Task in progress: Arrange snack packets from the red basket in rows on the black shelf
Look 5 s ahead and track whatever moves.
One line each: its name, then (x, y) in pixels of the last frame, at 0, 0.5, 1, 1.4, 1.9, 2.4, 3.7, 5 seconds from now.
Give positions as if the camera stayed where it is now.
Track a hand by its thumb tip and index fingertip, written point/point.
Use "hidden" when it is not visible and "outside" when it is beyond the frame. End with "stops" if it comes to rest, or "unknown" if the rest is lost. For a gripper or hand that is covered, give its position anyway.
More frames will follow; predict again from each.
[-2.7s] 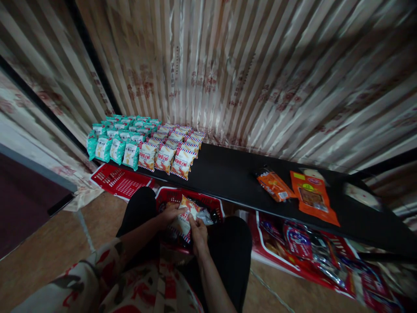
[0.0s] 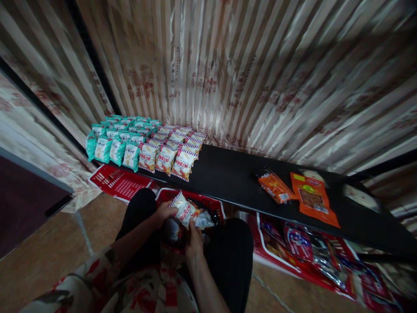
white snack packet with striped edges: (185, 210) (178, 218) (182, 215) (189, 213) (197, 204) (201, 195) (215, 183) (216, 149)
left hand: (179, 210)/(181, 207) (173, 213)/(178, 212) (180, 209)/(181, 206) (186, 204)/(187, 205) (192, 210)/(192, 206) (194, 199)/(195, 198) (206, 186)/(208, 185) (212, 156)/(211, 152)
right hand: (192, 218)/(192, 219) (182, 227)/(191, 213) (182, 225)/(187, 213) (189, 219)/(194, 212) (196, 212)/(203, 206) (200, 205)/(207, 197) (214, 192)/(221, 185) (217, 152)/(219, 152)

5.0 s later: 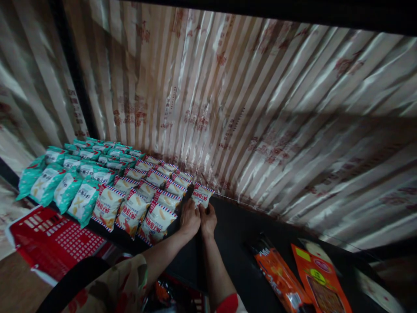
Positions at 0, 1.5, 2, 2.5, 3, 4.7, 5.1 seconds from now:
left hand: (195, 209)/(195, 202) (192, 208)/(196, 202) (193, 217)/(196, 215) (189, 238)/(191, 242) (180, 291)/(185, 282) outside outside
right hand: (202, 205)/(204, 203) (196, 200)/(202, 194) (197, 214)/(201, 207) (193, 238)/(194, 227) (182, 285)/(177, 269) outside outside

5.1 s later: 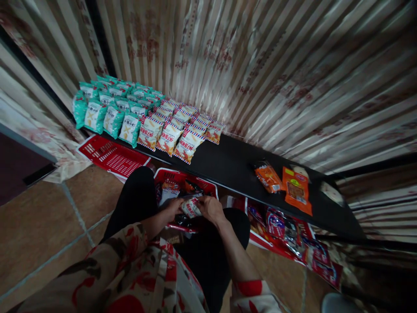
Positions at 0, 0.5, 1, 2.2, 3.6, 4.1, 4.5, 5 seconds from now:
white snack packet with striped edges: (192, 207) (182, 197) (184, 197) (180, 205) (181, 202) (184, 201) (183, 203) (182, 207)
left hand: (185, 201)/(185, 201) (178, 188)/(177, 187) (176, 191)/(177, 185) (178, 191)/(176, 190) unknown
right hand: (198, 202)/(195, 201) (190, 206)/(181, 199) (194, 212)/(183, 203) (191, 200)/(183, 205) (188, 199)/(185, 200) (190, 198)/(188, 201) stops

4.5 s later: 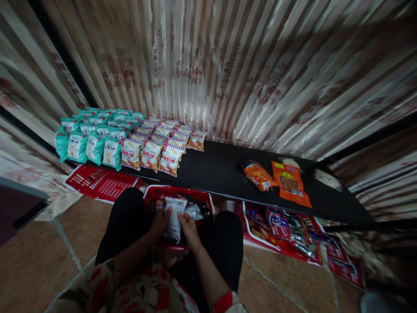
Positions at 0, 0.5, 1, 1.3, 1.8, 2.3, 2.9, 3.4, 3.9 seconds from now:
right hand: (179, 213)/(178, 216) (181, 212)/(179, 218) (180, 213)/(183, 221) (180, 213)/(185, 222) (182, 212)/(183, 220) (182, 213)/(183, 221) (183, 214)/(183, 216) (182, 216)/(177, 212) (171, 227)/(174, 209)

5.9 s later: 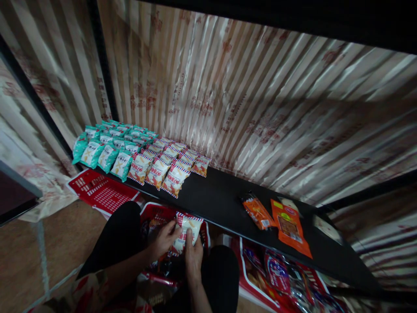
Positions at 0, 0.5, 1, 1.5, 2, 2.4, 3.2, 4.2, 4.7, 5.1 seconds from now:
white snack packet with striped edges: (186, 232) (191, 229) (193, 224) (192, 218) (197, 213) (201, 204) (202, 196) (205, 186) (206, 179) (205, 173)
left hand: (183, 229)/(182, 228) (185, 236)/(185, 231) (186, 233)/(187, 226) (188, 221)/(187, 219) (190, 215)/(191, 210) (192, 210)/(192, 202) (192, 201)/(192, 194) (194, 199)/(196, 187) (197, 195)/(197, 183) (199, 189)/(198, 178)
right hand: (189, 230)/(188, 226) (195, 226)/(193, 224) (198, 222)/(196, 219) (197, 222)/(196, 215) (199, 216)/(197, 214) (204, 208)/(201, 208) (202, 201)/(202, 200) (204, 192)/(205, 192) (204, 184)/(205, 184) (204, 179)/(206, 178)

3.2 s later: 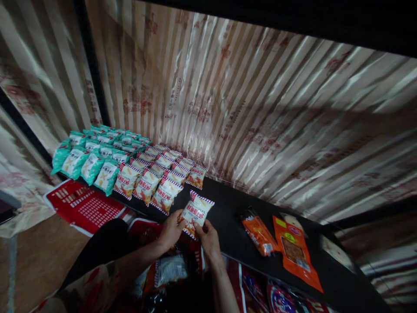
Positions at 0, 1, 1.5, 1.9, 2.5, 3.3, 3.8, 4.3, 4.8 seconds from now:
white snack packet with striped edges: (195, 214) (200, 202) (201, 193) (200, 186) (199, 181) (197, 179) (197, 180) (196, 180) (195, 183)
left hand: (184, 221)/(185, 212) (186, 218)/(189, 203) (190, 212)/(191, 198) (192, 205)/(192, 192) (192, 201)/(192, 190) (191, 201)/(191, 189) (191, 201)/(191, 189) (190, 202)/(192, 190) (189, 207)/(192, 198)
right hand: (194, 223)/(195, 220) (198, 209)/(199, 209) (199, 199)/(200, 198) (199, 193)/(201, 191) (198, 189)/(201, 186) (197, 187)/(200, 184) (197, 188)/(202, 184) (196, 189)/(203, 186) (197, 196)/(200, 193)

